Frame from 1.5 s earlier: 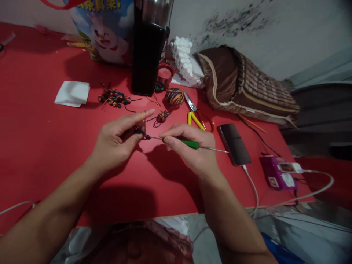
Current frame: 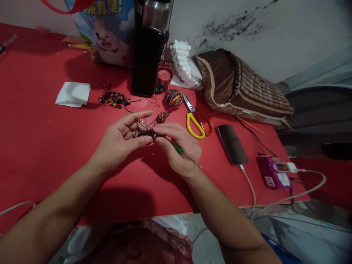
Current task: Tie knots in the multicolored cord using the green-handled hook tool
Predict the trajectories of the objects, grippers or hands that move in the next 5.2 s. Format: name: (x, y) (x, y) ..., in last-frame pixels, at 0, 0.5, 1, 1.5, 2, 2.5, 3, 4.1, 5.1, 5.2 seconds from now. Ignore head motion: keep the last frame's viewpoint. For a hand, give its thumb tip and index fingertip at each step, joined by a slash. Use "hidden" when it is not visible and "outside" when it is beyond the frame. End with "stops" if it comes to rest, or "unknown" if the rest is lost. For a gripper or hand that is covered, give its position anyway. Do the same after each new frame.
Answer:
green-handled hook tool: (175, 145) (172, 140) (170, 136) (168, 140) (171, 138) (173, 140) (172, 147) (172, 147) (148, 138) (150, 141)
knotted multicolored cord piece: (146, 133) (146, 131) (145, 132) (144, 134) (145, 133) (147, 133) (145, 133) (147, 135) (129, 122) (130, 124)
left hand: (156, 139)/(153, 113) (153, 133)/(146, 107) (153, 136)/(148, 110) (147, 136)/(147, 113) (151, 131)/(144, 105) (152, 133)/(145, 111) (151, 131)/(139, 119) (152, 126)/(139, 102) (143, 118)/(133, 97) (144, 119)/(134, 97)
right hand: (156, 140)/(152, 132) (158, 134)/(156, 127) (160, 127)/(155, 127) (157, 133)/(153, 132) (162, 130)/(158, 129) (166, 129)/(160, 131) (158, 138)/(150, 133) (155, 137)/(153, 135) (140, 152)/(141, 157) (136, 155)/(137, 159)

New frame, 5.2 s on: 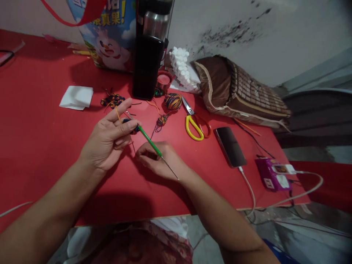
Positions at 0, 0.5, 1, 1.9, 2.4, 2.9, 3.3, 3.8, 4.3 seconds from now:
green-handled hook tool: (150, 142) (115, 106) (108, 101) (124, 110) (78, 98) (85, 110) (96, 115) (104, 119) (106, 118)
knotted multicolored cord piece: (131, 125) (91, 99) (88, 98) (106, 103) (91, 102) (95, 106) (104, 111) (110, 116) hidden
ball of multicolored cord: (173, 103) (166, 111) (150, 117) (175, 98) stops
small tangle of multicolored cord: (161, 121) (175, 136) (168, 135) (168, 135) (159, 118) (151, 105) stops
left hand: (145, 121)/(136, 100) (98, 98)/(89, 83) (90, 96)/(83, 82) (109, 102)/(98, 88) (76, 90)/(80, 67) (87, 92)/(75, 62) (98, 98)/(94, 75) (103, 106)/(101, 83) (105, 105)/(105, 84)
right hand: (137, 156)/(137, 160) (137, 169)/(131, 171) (162, 116)/(161, 101) (180, 103)/(175, 86) (145, 144)/(143, 141) (150, 109)/(148, 94) (185, 109)/(179, 107) (177, 102)/(173, 91) (180, 98)/(174, 91)

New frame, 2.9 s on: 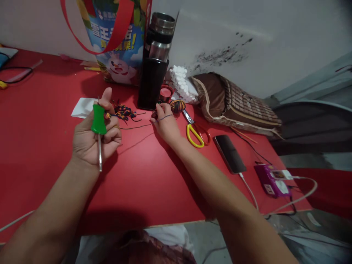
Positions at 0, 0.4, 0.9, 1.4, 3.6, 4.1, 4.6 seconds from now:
green-handled hook tool: (99, 120) (108, 124) (114, 127) (116, 127) (100, 106) (111, 115) (129, 126)
knotted multicolored cord piece: (108, 117) (115, 120) (119, 125) hidden hidden hidden (120, 117)
loose coil of multicolored cord: hidden hidden hidden hidden (175, 135) (175, 135) (187, 118)
left hand: (102, 104)/(96, 81) (111, 110)/(109, 90) (114, 116)/(113, 96) (115, 115)/(116, 97) (94, 105)/(94, 97) (108, 108)/(111, 97) (124, 115)/(122, 104)
right hand: (154, 119)/(152, 104) (187, 119)/(181, 117) (179, 112)/(174, 102) (181, 109)/(175, 102) unknown

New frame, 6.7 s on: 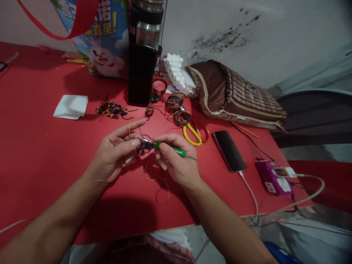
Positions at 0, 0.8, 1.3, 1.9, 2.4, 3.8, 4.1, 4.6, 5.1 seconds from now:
knotted multicolored cord piece: (144, 147) (143, 144) (144, 145) (141, 145) (142, 145) (140, 145) (140, 144) (137, 145) (134, 144)
left hand: (143, 139)/(145, 121) (152, 143)/(146, 123) (152, 144)/(143, 120) (148, 142)/(140, 118) (150, 143)/(141, 115) (148, 141)/(141, 116) (148, 142)/(140, 117) (146, 142)/(140, 116) (141, 144)/(139, 117)
right hand: (158, 144)/(153, 139) (158, 142)/(153, 139) (162, 138)/(156, 137) (157, 142)/(151, 139) (159, 140)/(151, 137) (156, 150)/(150, 136) (156, 149)/(149, 137) (157, 150)/(150, 138) (161, 151)/(153, 142)

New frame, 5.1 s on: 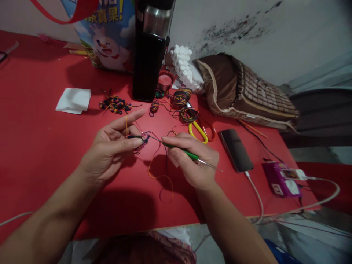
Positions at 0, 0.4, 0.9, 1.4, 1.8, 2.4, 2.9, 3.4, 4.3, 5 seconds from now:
green-handled hook tool: (181, 150) (187, 153) (176, 140) (177, 143) (170, 150) (180, 145) (187, 148) (185, 155) (190, 151) (178, 148)
knotted multicolored cord piece: (140, 141) (137, 141) (144, 137) (147, 142) (151, 145) (150, 154) (147, 158) (146, 152) (146, 157) (151, 152)
left hand: (148, 141)/(145, 112) (145, 141)/(147, 116) (152, 138)/(144, 113) (155, 143)/(150, 116) (160, 147)/(154, 118) (158, 156)/(161, 126) (156, 163)/(165, 131) (152, 155)/(161, 128) (155, 160)/(163, 128) (162, 156)/(161, 123)
right hand: (168, 149)/(160, 139) (173, 150)/(165, 143) (174, 135)/(163, 130) (168, 140)/(162, 133) (161, 144)/(158, 135) (180, 132)/(172, 144) (179, 137)/(171, 148) (171, 142)/(164, 151) (179, 139)/(172, 149) (175, 133)/(164, 142)

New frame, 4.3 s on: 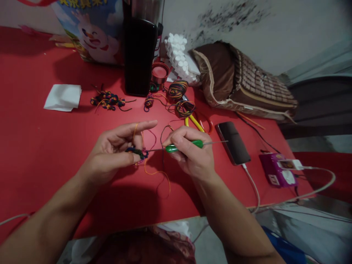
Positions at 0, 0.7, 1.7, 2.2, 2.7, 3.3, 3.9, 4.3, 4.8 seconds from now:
green-handled hook tool: (184, 146) (172, 143) (185, 145) (183, 149) (184, 145) (184, 146) (172, 149) (172, 149) (175, 146)
knotted multicolored cord piece: (139, 153) (144, 148) (142, 156) (140, 149) (140, 152) (140, 150) (141, 145) (142, 146) (145, 142)
left hand: (148, 156)/(156, 123) (156, 152)/(153, 118) (151, 161)/(161, 126) (148, 154)/(156, 121) (149, 155)/(157, 124) (150, 152)/(155, 122) (151, 147)/(149, 115) (154, 149)/(152, 119) (155, 145)/(149, 119)
right hand: (173, 133)/(166, 145) (168, 127)/(157, 138) (176, 128)/(166, 144) (173, 133)/(163, 145) (175, 127)/(166, 144) (175, 128)/(165, 143) (156, 145)/(151, 133) (157, 144)/(148, 136) (160, 138)/(152, 133)

